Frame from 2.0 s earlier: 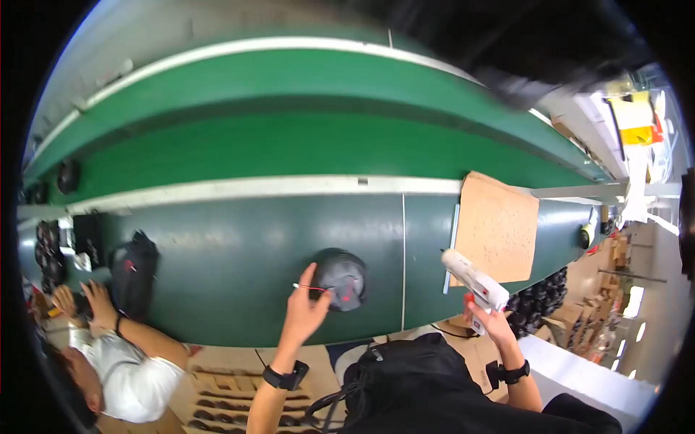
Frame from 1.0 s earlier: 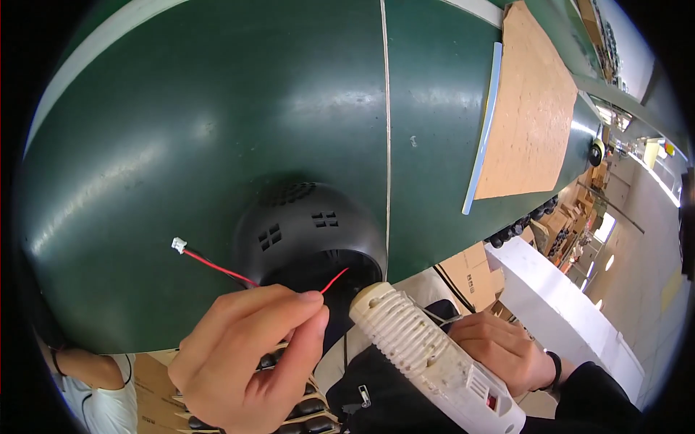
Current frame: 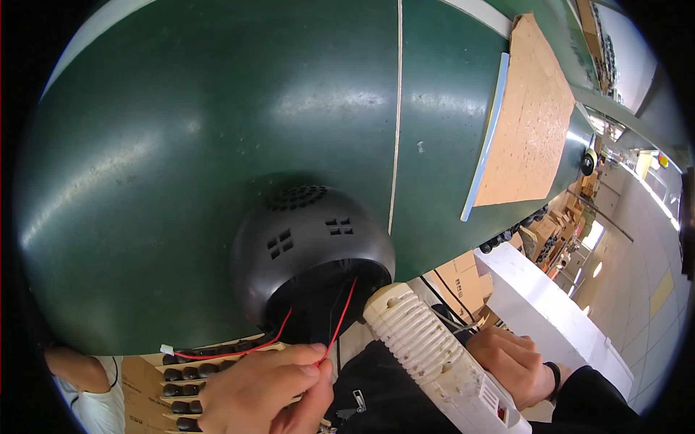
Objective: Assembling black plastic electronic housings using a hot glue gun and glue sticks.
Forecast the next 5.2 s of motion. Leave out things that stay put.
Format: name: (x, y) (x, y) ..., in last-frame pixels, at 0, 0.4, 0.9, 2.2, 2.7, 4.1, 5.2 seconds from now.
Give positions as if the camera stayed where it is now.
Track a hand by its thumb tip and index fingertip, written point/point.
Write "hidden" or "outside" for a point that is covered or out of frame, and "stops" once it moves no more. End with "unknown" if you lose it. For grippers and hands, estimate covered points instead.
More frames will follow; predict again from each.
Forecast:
white hot glue gun: (445, 363) (442, 366) (438, 374) (389, 395) (397, 390) (472, 397) (499, 99)
round black housing with wires: (313, 260) (308, 262) (294, 262) (285, 261) (272, 262) (296, 258) outside
left hand: (325, 365)/(314, 358) (332, 371)/(329, 374) (316, 402)/(276, 401) (296, 395)/(285, 399) (278, 397)/(255, 404) (300, 322)/(179, 253) outside
right hand: (456, 382)/(467, 362) (457, 385)/(466, 362) (448, 395)/(463, 371) (421, 399)/(424, 378) (421, 402)/(432, 377) (484, 390)/(479, 371) (485, 126)/(519, 103)

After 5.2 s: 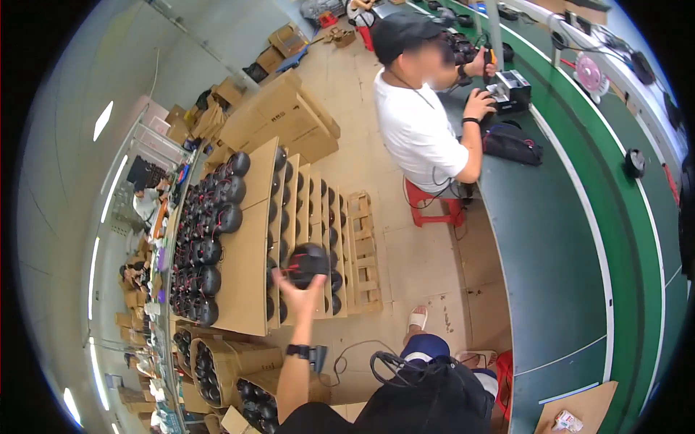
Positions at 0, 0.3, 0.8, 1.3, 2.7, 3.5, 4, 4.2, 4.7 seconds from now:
white hot glue gun: (567, 422) (563, 427) (568, 422) (568, 422) (560, 420) (587, 352) (579, 355) (579, 355) (576, 361)
round black housing with wires: (635, 164) (635, 164) (635, 164) (635, 164) (574, 327) (570, 336) (565, 338) (562, 340) (568, 337)
left hand: (321, 278)/(276, 269) (257, 215)/(234, 208) (315, 198)/(305, 183) (446, 237)/(455, 228) (547, 324)/(554, 323) (546, 338)/(553, 335) (547, 342)/(553, 336) (546, 342)/(552, 337) (566, 333)/(565, 326)
right hand: (551, 424)/outside (547, 415)/(558, 416) (525, 404)/(535, 408) (519, 363)/(548, 360) (530, 433)/(548, 433) (555, 380)/(556, 381) (557, 386)/(559, 385) (557, 386)/(558, 385) (554, 389)/(557, 393)

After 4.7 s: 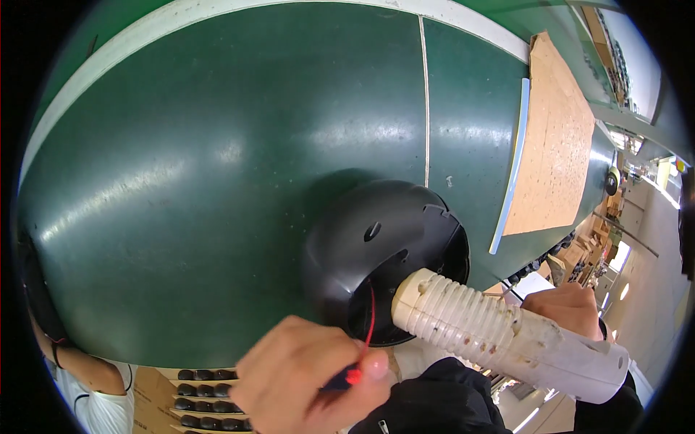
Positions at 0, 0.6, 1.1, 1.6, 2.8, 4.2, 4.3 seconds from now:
white hot glue gun: (508, 335) (497, 350) (538, 358) stops
left hand: (375, 347)/(345, 345) (338, 270)/(324, 282) (439, 364)/(438, 346) (455, 373)/(468, 335) (424, 386)/(436, 380) (458, 389)/(451, 380) (458, 388)/(451, 380)
right hand: (515, 356)/(529, 336) (512, 359)/(509, 341) (539, 366)/(540, 354) (542, 368)/(542, 353) (534, 368)/(546, 354) (534, 368)/(538, 357) (534, 368)/(539, 356)

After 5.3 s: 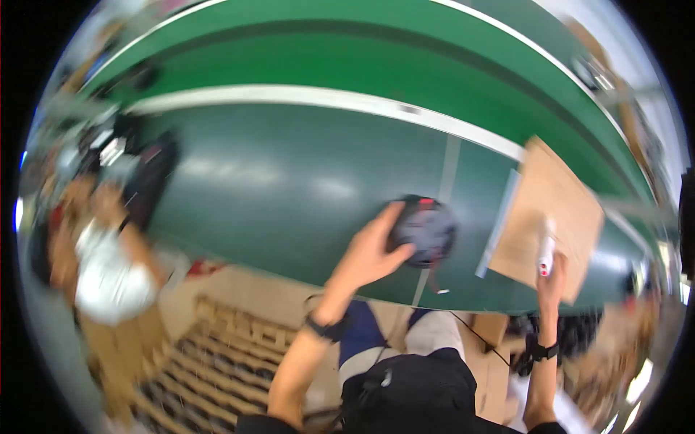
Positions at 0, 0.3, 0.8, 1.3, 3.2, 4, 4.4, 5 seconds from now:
white hot glue gun: (546, 247) (536, 218) (526, 214) (542, 217) (543, 260) (551, 266) (557, 268) (566, 277)
round black housing with wires: (421, 231) (362, 277) outside outside hidden hidden hidden hidden
round black housing with wires: (141, 76) (141, 76) (141, 76) (141, 76) hidden (387, 176) (498, 276) (503, 277)
left hand: (407, 247)/(398, 204) (346, 297)/(325, 257) outside outside (204, 79)/(193, 60) (292, 187)/(290, 153) (365, 257)/(354, 216) (368, 259)/(355, 219)
right hand: (541, 270)/(551, 257) (527, 236)/(542, 218) (491, 228)/(506, 214) (479, 229)/(487, 217) (527, 265)/(525, 262) (535, 270)/(528, 266) (540, 274)/(530, 269) (550, 287)/(541, 276)

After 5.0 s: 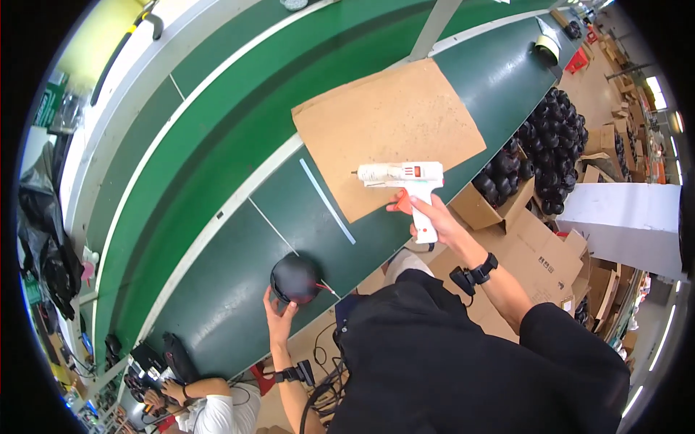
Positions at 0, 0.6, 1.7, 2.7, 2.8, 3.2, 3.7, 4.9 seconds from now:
white hot glue gun: (406, 180) (392, 227) (351, 245) (378, 253) (377, 257) (339, 305) (336, 306) (342, 303)
round black housing with wires: (295, 279) (337, 289) (337, 289) (302, 278) (304, 278) (288, 281) (300, 280) (320, 278)
translucent glue stick: (327, 202) (322, 196) (312, 336) (425, 259) (415, 265) (329, 322) (322, 336) (324, 335)
left hand: (293, 303)/(270, 288) (335, 214)/(317, 218) (347, 274)/(345, 266) (322, 308)/(317, 300) (324, 307)/(319, 299) (277, 280)/(268, 276) (278, 272)/(272, 270) (306, 324)/(290, 307)
right hand: (409, 196)/(398, 194) (408, 250)/(410, 236) (384, 264)/(383, 254) (383, 276)/(379, 265) (381, 279)/(378, 268) (343, 312)/(336, 298) stops

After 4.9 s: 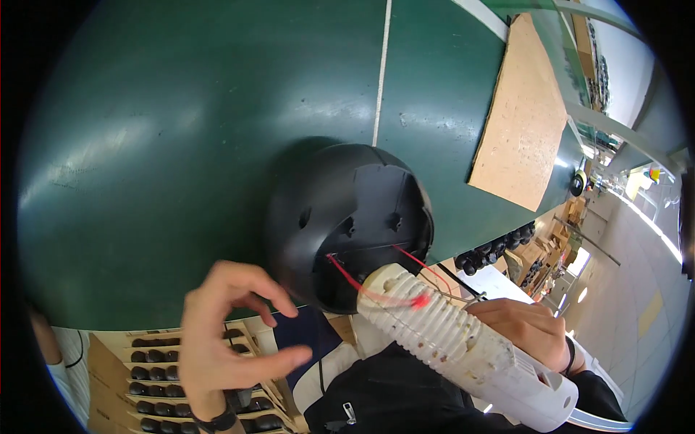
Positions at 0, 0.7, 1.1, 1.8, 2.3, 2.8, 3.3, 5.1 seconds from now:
white hot glue gun: (467, 345) (493, 340) (476, 335) (482, 335) (484, 335) (495, 329) (500, 329) (520, 126)
round black housing with wires: (350, 228) (350, 228) (356, 244) (361, 244) (364, 244) (367, 244) (368, 245) (246, 254)
translucent glue stick: (599, 423) (604, 405) (578, 404) hidden hidden hidden (606, 406) (456, 94)
left hand: (311, 352)/(274, 286) (355, 379)/(338, 372) (388, 215)/(396, 172) unknown
right hand: (475, 361)/(476, 331) (502, 355)/(503, 326) (490, 352)/(493, 321) (492, 358)/(496, 327) (491, 352)/(496, 325) (497, 351)/(504, 325) (497, 351)/(504, 326) (502, 130)/(513, 116)

